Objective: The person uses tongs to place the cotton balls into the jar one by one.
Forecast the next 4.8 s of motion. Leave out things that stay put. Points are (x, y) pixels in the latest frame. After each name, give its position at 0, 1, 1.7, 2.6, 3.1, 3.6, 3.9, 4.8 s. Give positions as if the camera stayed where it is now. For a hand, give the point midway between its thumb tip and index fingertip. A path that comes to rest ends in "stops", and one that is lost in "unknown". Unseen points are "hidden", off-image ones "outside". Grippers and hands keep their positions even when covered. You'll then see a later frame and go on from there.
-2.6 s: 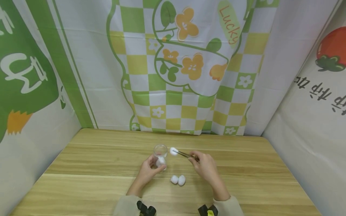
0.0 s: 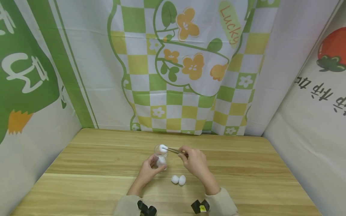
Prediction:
metal tweezers: (174, 151) (174, 151) (175, 151) (180, 152) (181, 154) (183, 157) (183, 157) (185, 161)
right hand: (174, 152) (175, 153) (176, 153) (179, 154) (181, 156) (183, 157) (183, 158) (185, 162)

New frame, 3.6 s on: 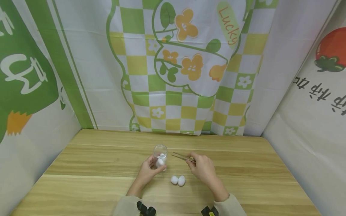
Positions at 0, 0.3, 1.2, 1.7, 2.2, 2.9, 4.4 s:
metal tweezers: (183, 157) (183, 158) (184, 161) (185, 163) (186, 166) (189, 172) (193, 177)
right hand: (182, 158) (182, 158) (184, 162) (185, 165) (186, 166) (189, 171) (192, 177)

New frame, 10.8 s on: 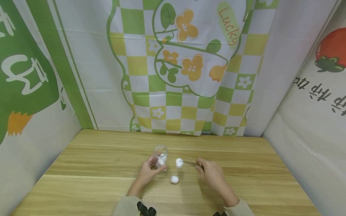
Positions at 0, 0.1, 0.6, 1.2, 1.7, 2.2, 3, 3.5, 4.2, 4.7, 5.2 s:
metal tweezers: (190, 163) (190, 163) (188, 160) (187, 158) (184, 155) (179, 152) (172, 151) (172, 152) (175, 153) (180, 157) (184, 160)
white cotton ball: (179, 163) (179, 161) (177, 159) (176, 157) (173, 155) (167, 151) (161, 150) hidden hidden hidden hidden
right hand: (191, 165) (191, 165) (189, 162) (187, 160) (185, 158) (180, 155) (173, 154) (172, 154) (176, 155) (181, 159) (184, 161)

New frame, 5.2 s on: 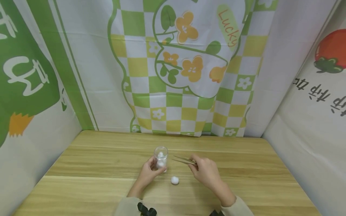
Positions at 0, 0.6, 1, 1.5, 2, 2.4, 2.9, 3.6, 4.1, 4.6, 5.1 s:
metal tweezers: (184, 161) (186, 165) (186, 167) (186, 172) (185, 175) (186, 177) (185, 178) (185, 180) (185, 180) (184, 176) (184, 173)
right hand: (184, 162) (186, 165) (186, 168) (186, 172) (185, 175) (185, 177) (185, 178) (184, 180) (185, 180) (184, 176) (184, 174)

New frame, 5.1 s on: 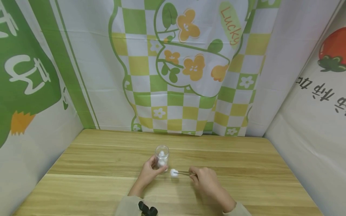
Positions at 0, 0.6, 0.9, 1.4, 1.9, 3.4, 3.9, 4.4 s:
metal tweezers: (185, 173) (184, 169) (185, 166) (185, 160) (184, 157) (178, 157) (179, 156) (182, 155)
white cotton ball: (174, 173) (174, 168) (174, 164) (174, 158) (173, 154) hidden hidden hidden
right hand: (185, 173) (185, 170) (186, 167) (186, 162) (186, 159) (180, 159) (181, 159) (183, 158)

